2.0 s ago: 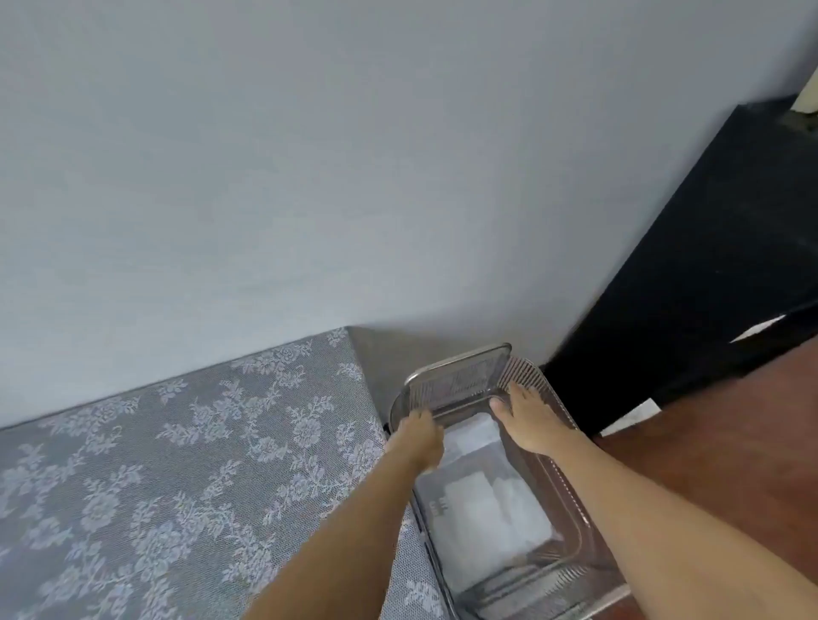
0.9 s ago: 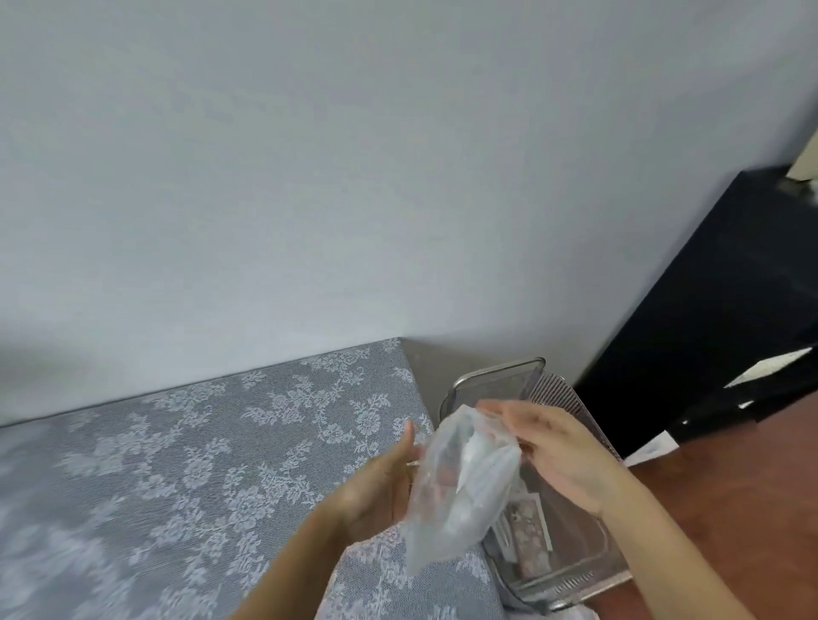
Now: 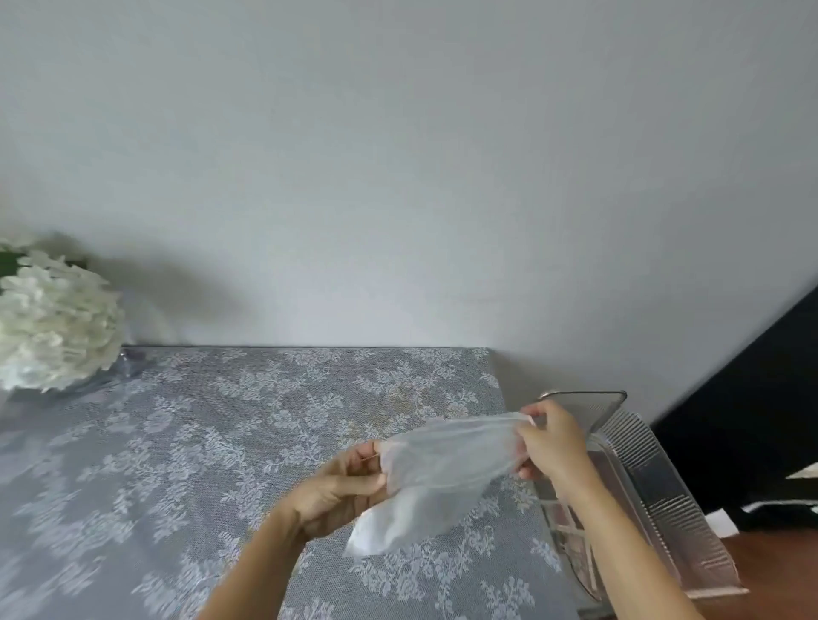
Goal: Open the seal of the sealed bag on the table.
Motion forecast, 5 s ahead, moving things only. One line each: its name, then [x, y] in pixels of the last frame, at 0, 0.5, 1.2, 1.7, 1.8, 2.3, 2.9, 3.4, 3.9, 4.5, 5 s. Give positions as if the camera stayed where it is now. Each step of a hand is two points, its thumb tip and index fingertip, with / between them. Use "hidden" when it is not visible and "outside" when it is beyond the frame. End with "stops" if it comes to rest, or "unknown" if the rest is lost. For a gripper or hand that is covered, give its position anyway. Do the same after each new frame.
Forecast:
translucent zip bag with white items: [437, 479] [432, 475] [435, 457] [445, 448] [447, 454] [433, 456] [436, 461] [438, 462] [447, 457] [444, 462] [422, 451]
left hand: [394, 487]/[412, 458] [347, 433]/[365, 434] [368, 407]/[396, 419] [393, 424]/[380, 416] [390, 419]/[378, 411] [373, 410]/[367, 387] [400, 505]/[394, 462] [382, 432]/[388, 430] [371, 400]/[379, 399] [370, 379]/[357, 395] [457, 435]/[451, 449]
right hand: [524, 428]/[521, 414] [505, 432]/[507, 451] [492, 432]/[501, 429] [517, 406]/[520, 413] [524, 404]/[524, 415] [502, 424]/[526, 429] [465, 507]/[463, 457] [491, 430]/[491, 429] [520, 415]/[521, 418] [524, 413]/[526, 428] [482, 388]/[464, 385]

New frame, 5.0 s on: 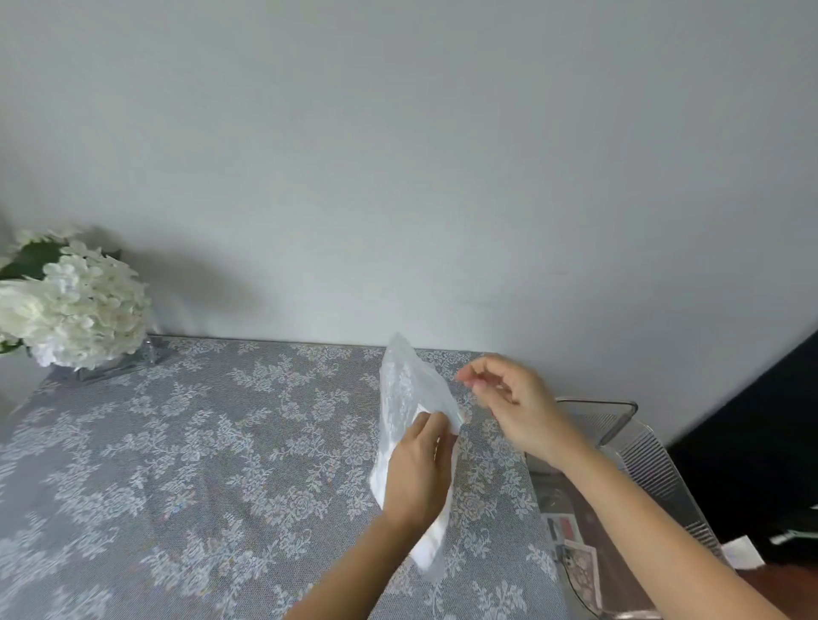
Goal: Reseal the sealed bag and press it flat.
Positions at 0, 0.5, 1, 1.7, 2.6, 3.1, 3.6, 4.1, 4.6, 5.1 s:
translucent zip bag with white items: [412, 441] [422, 460] [427, 453] [457, 474] [422, 459] [416, 460] stops
left hand: [448, 429]/[441, 442] [440, 443]/[433, 459] [446, 445]/[437, 458] [441, 441]/[433, 415] [365, 397]/[365, 397] [343, 405]/[343, 403] [353, 409]/[349, 410] [364, 417]/[357, 417] [379, 409]/[372, 409] [396, 411]/[386, 413]
right hand: [473, 384]/[455, 380] [432, 433]/[432, 429] [446, 457]/[433, 420] [476, 446]/[477, 441] [505, 422]/[513, 423] [497, 425]/[498, 422] [491, 429]/[498, 429] [482, 430]/[485, 423] [468, 424]/[474, 422] [459, 425]/[465, 425]

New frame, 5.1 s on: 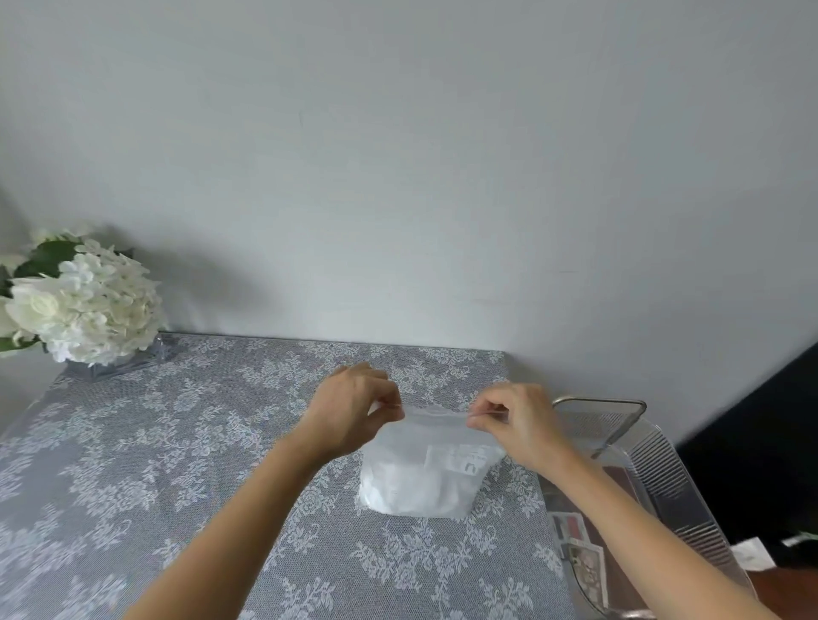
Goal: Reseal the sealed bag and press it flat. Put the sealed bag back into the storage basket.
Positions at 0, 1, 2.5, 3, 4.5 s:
translucent zip bag with white items: [424, 461] [428, 453] [426, 551] [420, 551] [618, 514]
left hand: [403, 408]/[393, 410] [397, 486]/[379, 448] [421, 491]/[414, 457] [398, 481]/[370, 450] [576, 505]/[562, 501]
right hand: [466, 421]/[472, 422] [488, 438]/[484, 429] [442, 500]/[452, 470] [446, 489]/[471, 463] [671, 518]/[688, 523]

